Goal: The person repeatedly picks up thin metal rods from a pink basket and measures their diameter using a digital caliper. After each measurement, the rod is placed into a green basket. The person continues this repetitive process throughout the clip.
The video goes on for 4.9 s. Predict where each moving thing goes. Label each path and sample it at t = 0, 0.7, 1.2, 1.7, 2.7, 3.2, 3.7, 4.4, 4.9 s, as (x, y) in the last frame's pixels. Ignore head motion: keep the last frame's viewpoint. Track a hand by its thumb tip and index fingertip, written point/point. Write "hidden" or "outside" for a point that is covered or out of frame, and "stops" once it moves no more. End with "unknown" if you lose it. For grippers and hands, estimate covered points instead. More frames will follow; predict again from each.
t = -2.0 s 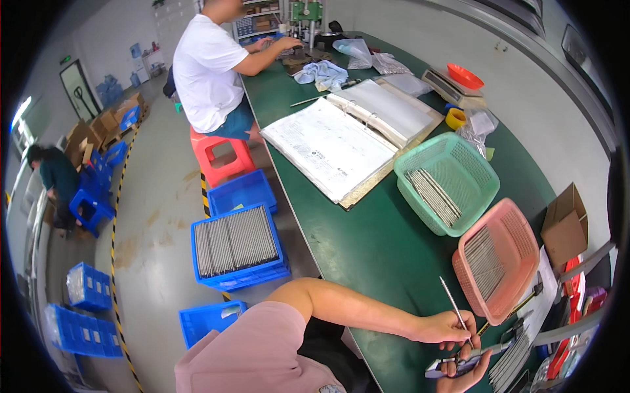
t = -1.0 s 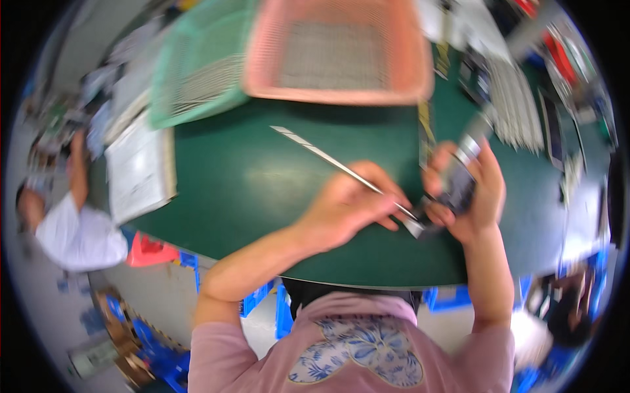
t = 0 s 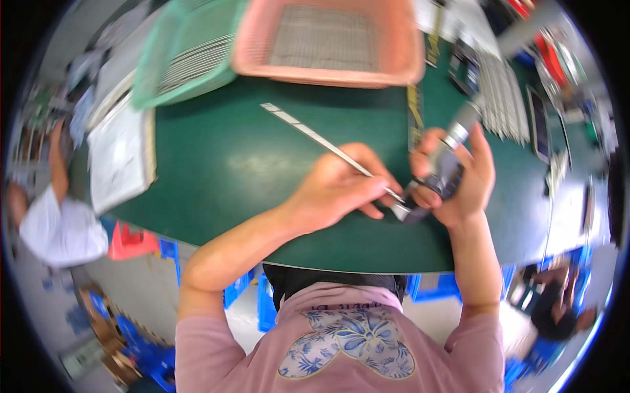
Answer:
thin metal rod: (335, 149) (332, 158) (329, 158) (337, 160) (329, 169) (330, 162) (331, 161) (331, 161) (329, 166)
left hand: (385, 183)/(383, 180) (374, 195)/(369, 180) (375, 195)/(368, 183) (377, 192)/(368, 182) (377, 205)/(371, 186) (377, 201)/(372, 185) unknown
right hand: (478, 123)/(430, 144) (472, 124)/(411, 151) stops

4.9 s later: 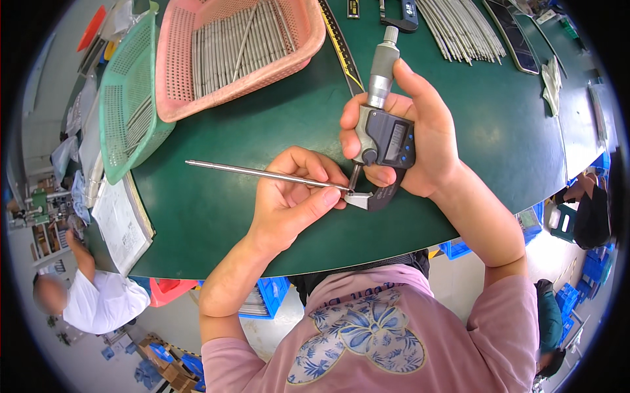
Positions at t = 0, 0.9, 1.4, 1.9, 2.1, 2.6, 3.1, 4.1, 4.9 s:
thin metal rod: (268, 174) (268, 179) (270, 180) (267, 178) (262, 182) (265, 182) (267, 179) (271, 188) (124, 120)
left hand: (337, 193)/(321, 177) (334, 189)/(321, 176) (334, 195)/(322, 178) (335, 188)/(323, 180) (334, 190)/(320, 184) (335, 189)/(322, 185) (336, 190)/(322, 183) (338, 204)/(322, 184) (125, 145)/(128, 138)
right hand: (406, 61)/(350, 124) (400, 64)/(347, 125) (400, 61)/(349, 131) (399, 63)/(345, 126) (398, 66)/(344, 126) (402, 62)/(348, 132) (401, 63)/(347, 132) (396, 64)/(350, 137) (406, 64)/(360, 115)

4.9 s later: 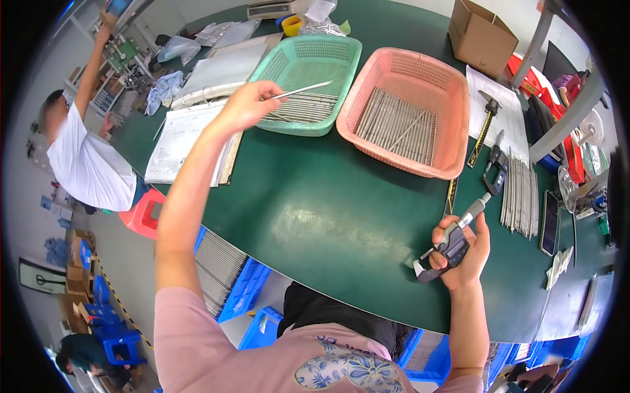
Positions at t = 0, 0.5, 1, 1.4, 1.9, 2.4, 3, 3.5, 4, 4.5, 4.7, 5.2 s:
grey digital micrometer: (453, 243) (447, 242) (444, 242) (436, 236) (426, 233) (427, 246) (459, 238) stops
thin metal rod: (407, 132) (407, 132) (407, 132) (406, 122) (405, 106) (405, 202) (381, 206) (386, 211) (384, 213) (385, 214) (385, 216) (382, 220)
left hand: (280, 106)/(283, 104) (274, 122)/(274, 114) (294, 89)/(293, 81) (388, 129)/(376, 123) (403, 99)/(400, 105) (402, 200)/(400, 194) (407, 227)/(408, 223) (415, 241)/(412, 235) (412, 246)/(412, 238) (413, 249)/(409, 238) (412, 251)/(410, 239) (411, 256)/(411, 241)
right hand: (484, 212)/(448, 224) (477, 211)/(439, 225) (472, 213)/(434, 226) (452, 211)/(421, 219) (440, 212)/(418, 223) (425, 227)/(421, 230) (494, 212)/(453, 219) (492, 214)/(455, 221) (493, 211)/(450, 227) (489, 212)/(447, 225) stops

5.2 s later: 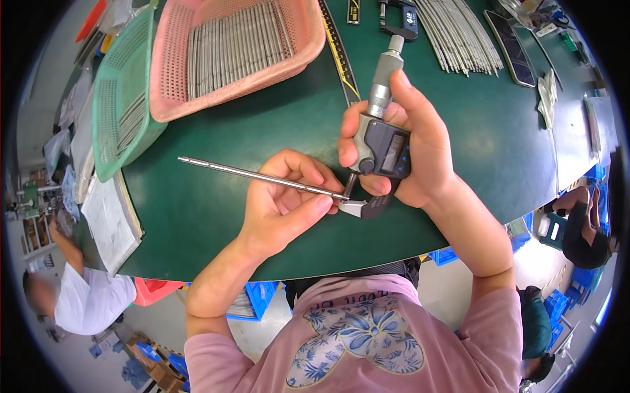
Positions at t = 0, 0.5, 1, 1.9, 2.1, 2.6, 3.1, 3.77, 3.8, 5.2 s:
thin metal rod: (264, 177) (263, 172) (269, 164) (268, 173) (268, 170) (262, 171) (267, 171) (261, 178) (261, 178) (263, 187)
left hand: (328, 199)/(316, 179) (322, 189)/(311, 179) (323, 181)/(316, 173) (334, 196)/(324, 177) (333, 194)/(323, 179) (328, 191)/(318, 177) (330, 191)/(320, 178) (331, 197)/(318, 181) (331, 198)/(319, 181) (332, 206)/(320, 188)
right hand: (402, 71)/(352, 134) (387, 83)/(337, 136) (397, 75)/(347, 127) (403, 67)/(351, 129) (405, 67)/(347, 129) (405, 71)/(347, 126) (410, 68)/(354, 131) (404, 72)/(347, 129) (405, 72)/(347, 130) (403, 69)/(347, 139)

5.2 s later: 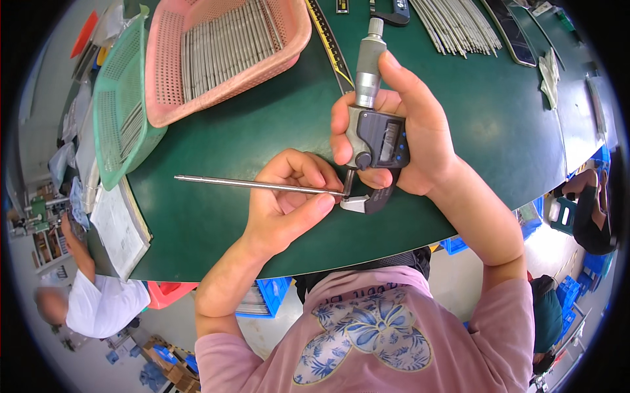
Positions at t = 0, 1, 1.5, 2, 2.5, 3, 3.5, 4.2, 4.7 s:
grey digital micrometer: (375, 134) (374, 135) (376, 137) (362, 144) (386, 153) (372, 154) (391, 113) (387, 119) (387, 122)
thin metal rod: (260, 185) (262, 195) (264, 193) (250, 208) (312, 156) (259, 159) (256, 156) (265, 163) (265, 162)
left hand: (331, 200)/(318, 182) (332, 207)/(325, 194) (333, 209)/(325, 194) (322, 209)/(319, 201) (308, 209)/(316, 195) (286, 163)/(291, 136) (273, 147)/(289, 148) (294, 162)/(303, 161) (294, 162)/(303, 161)
right hand: (392, 54)/(341, 130) (388, 58)/(337, 130) (385, 58)/(341, 136) (372, 67)/(327, 139) (401, 99)/(307, 123) (380, 111)/(312, 138) (417, 43)/(347, 96) (412, 49)/(344, 106) (406, 46)/(348, 112)

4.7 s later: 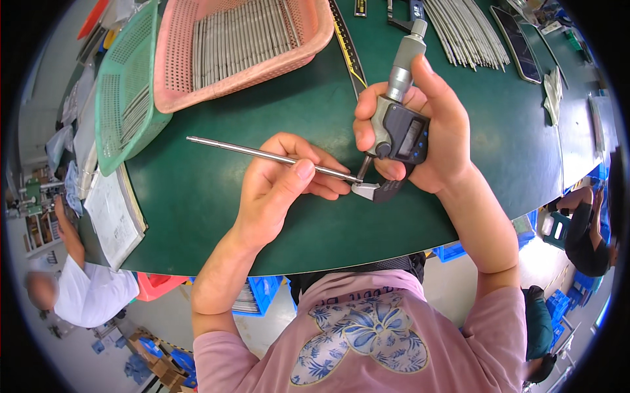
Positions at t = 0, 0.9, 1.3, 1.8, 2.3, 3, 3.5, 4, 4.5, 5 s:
grey digital micrometer: (400, 126) (396, 128) (395, 134) (392, 132) (392, 135) (389, 132) (390, 134) (385, 137) (404, 225) (381, 180)
thin metal rod: (275, 157) (273, 158) (279, 159) (272, 168) (275, 168) (272, 166) (272, 169) (273, 167) (405, 53) hidden
left hand: (305, 159)/(312, 159) (309, 168)/(312, 156) (331, 178)/(326, 168) (333, 189)/(322, 171) (340, 187)/(332, 174) (334, 183)/(329, 177) (334, 185)/(329, 176) (327, 180)/(323, 176) (431, 114)/(415, 108) outside
right hand: (424, 55)/(363, 113) (425, 56)/(360, 118) (423, 58)/(357, 124) (413, 60)/(355, 122) (414, 57)/(356, 126) (414, 61)/(350, 118) (416, 58)/(352, 122) (411, 60)/(347, 124) (408, 123)/(342, 265) (393, 89)/(324, 188)

